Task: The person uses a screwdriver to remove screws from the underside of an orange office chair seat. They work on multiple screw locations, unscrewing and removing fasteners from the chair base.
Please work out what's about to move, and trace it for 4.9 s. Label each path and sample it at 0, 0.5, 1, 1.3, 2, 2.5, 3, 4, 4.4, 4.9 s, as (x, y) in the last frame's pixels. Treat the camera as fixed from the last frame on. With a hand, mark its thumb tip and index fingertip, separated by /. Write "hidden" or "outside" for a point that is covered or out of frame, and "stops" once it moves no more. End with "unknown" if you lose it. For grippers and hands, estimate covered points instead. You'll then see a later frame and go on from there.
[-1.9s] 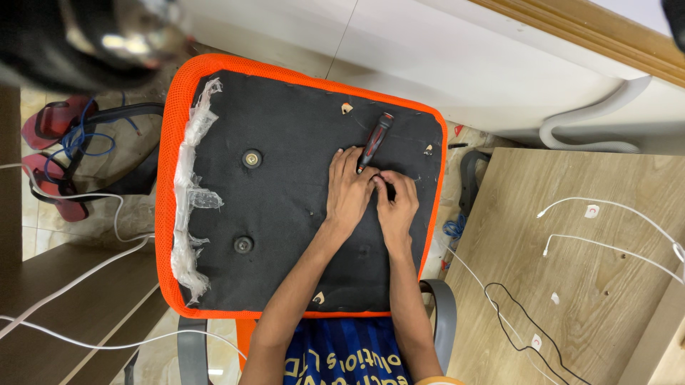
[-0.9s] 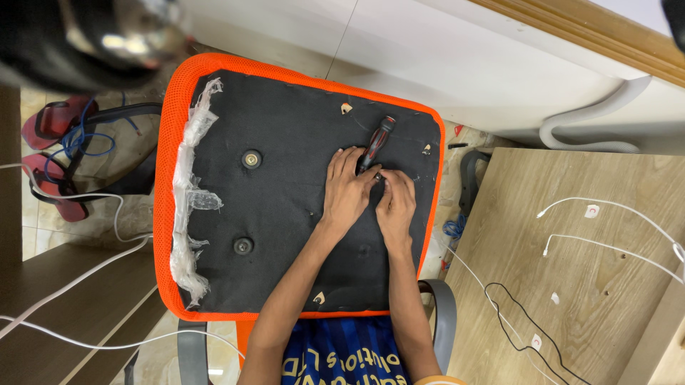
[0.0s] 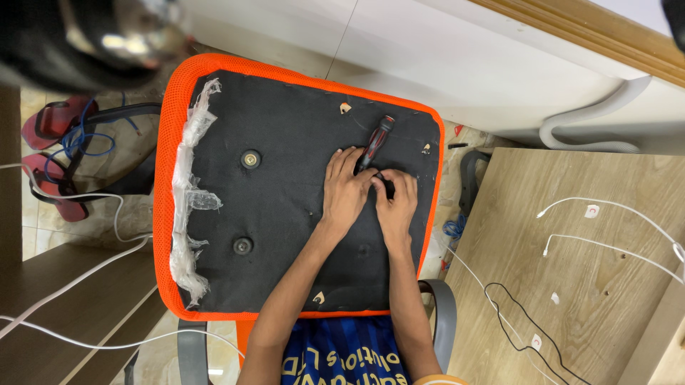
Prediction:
red and black screwdriver: (375, 144) (375, 144) (375, 144) (375, 143) (375, 144) (375, 143) (374, 144) (348, 126) (333, 117) (349, 121)
orange chair seat with black underside: (295, 191) (296, 191) (296, 191) (294, 192) (295, 192) (295, 191) (294, 191) (315, 195) stops
small dark screw: (379, 176) (378, 176) (378, 176) (378, 177) (377, 177) (379, 177) (376, 176) (372, 113) (358, 110) (366, 112)
left hand: (371, 177)/(372, 167) (370, 176)/(373, 167) (369, 178)/(372, 168) (372, 176)/(373, 163) (369, 176)/(372, 167) (370, 176)/(373, 167) (373, 178)/(373, 166) (351, 155)/(338, 124) (341, 143)/(330, 118) (352, 148)/(341, 123)
right hand: (377, 178)/(384, 170) (375, 180)/(385, 170) (373, 179)/(385, 171) (382, 180)/(380, 170) (375, 181)/(383, 169) (376, 181)/(381, 168) (388, 182)/(381, 174) (373, 118)/(378, 107) (361, 110)/(359, 101) (363, 112)/(367, 103)

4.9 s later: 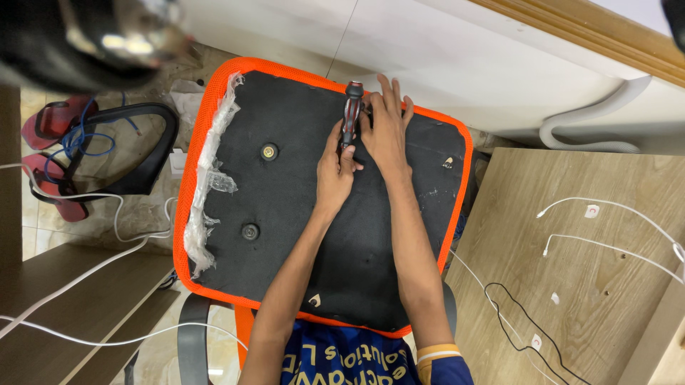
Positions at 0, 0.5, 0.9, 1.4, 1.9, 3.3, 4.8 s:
red and black screwdriver: (350, 119) (358, 128) (375, 127) (372, 119) (375, 122) (365, 121) (362, 119)
small dark screw: (367, 110) (376, 112) (395, 116) (387, 116) (390, 117) (380, 113) (377, 114)
left hand: (353, 146)/(342, 121) (359, 155)/(350, 129) (376, 152)/(369, 126) (373, 141)/(368, 118) (374, 147)/(370, 122) (366, 149)/(361, 120) (364, 146)/(357, 119)
right hand: (364, 111)/(368, 101) (372, 119)/(378, 110) (389, 123)/(397, 112) (384, 120)/(387, 114) (387, 120)/(393, 116) (376, 119)/(384, 113) (373, 119)/(377, 113)

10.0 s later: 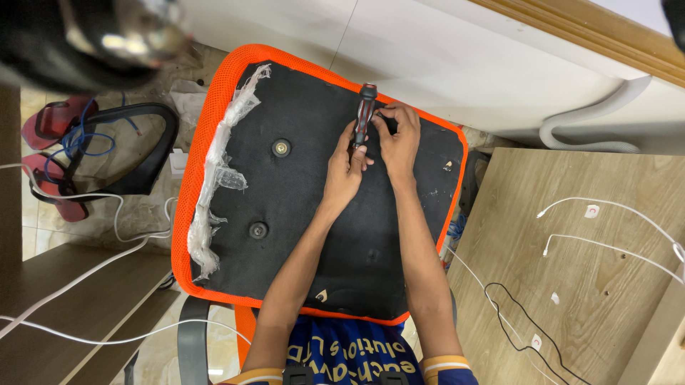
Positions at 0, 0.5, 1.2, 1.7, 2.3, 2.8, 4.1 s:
red and black screwdriver: (364, 120) (363, 120) (364, 120) (363, 120) (364, 120) (363, 120) (454, 101)
left hand: (364, 148)/(357, 120) (363, 148)/(356, 120) (364, 148)/(358, 121) (363, 148)/(357, 121) (365, 147)/(357, 121) (364, 148)/(357, 121) (373, 120)/(381, 109)
right hand: (375, 118)/(382, 116) (373, 120)/(381, 120) (375, 119)/(380, 117) (373, 123)/(379, 108) (378, 118)/(385, 114) (379, 118)/(382, 109) (415, 110)/(421, 103)

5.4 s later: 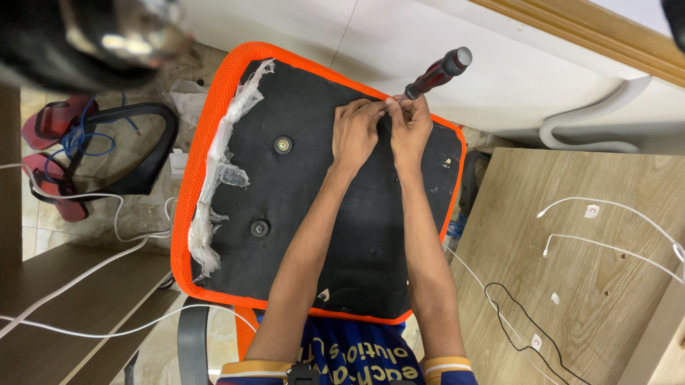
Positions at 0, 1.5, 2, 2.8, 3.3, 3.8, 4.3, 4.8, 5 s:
red and black screwdriver: (429, 79) (432, 86) (403, 81) (399, 123) (379, 124) (392, 111) (385, 119) (362, 110) (363, 115)
orange chair seat with black underside: (316, 186) (315, 187) (316, 189) (311, 205) (302, 203) stops
left hand: (382, 111)/(385, 104) (378, 113)/(384, 106) (376, 116)/(381, 105) (375, 140)/(379, 133) (363, 137)/(363, 125) (353, 137)/(363, 127) (360, 138)/(363, 128) (352, 133)/(357, 132) (355, 134)/(356, 121)
right hand: (390, 100)/(396, 100) (389, 99)/(393, 101) (379, 100)/(379, 97) (381, 130)/(378, 124) (367, 129)/(366, 122) (370, 125)/(359, 123) (366, 126)/(362, 120) (357, 126)/(353, 118) (353, 121)/(356, 122)

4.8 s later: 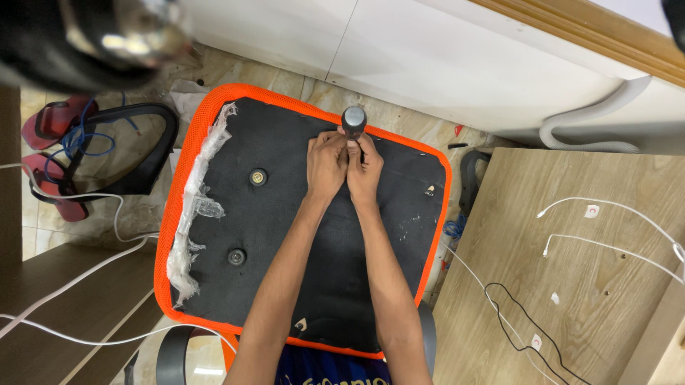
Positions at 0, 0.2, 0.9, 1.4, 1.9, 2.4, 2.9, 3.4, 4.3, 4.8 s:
red and black screwdriver: (353, 125) (355, 129) (330, 133) (356, 118) (362, 125) (370, 126) (380, 131) (344, 117) (361, 118) (372, 126)
left hand: (345, 147)/(350, 145) (347, 148)/(348, 135) (342, 149)/(341, 153) (347, 149)/(346, 133) (348, 148)/(353, 138) (347, 147)/(352, 141) (342, 146)/(354, 141) (343, 141)/(348, 134) (346, 146)/(350, 142) (346, 146)/(358, 134)

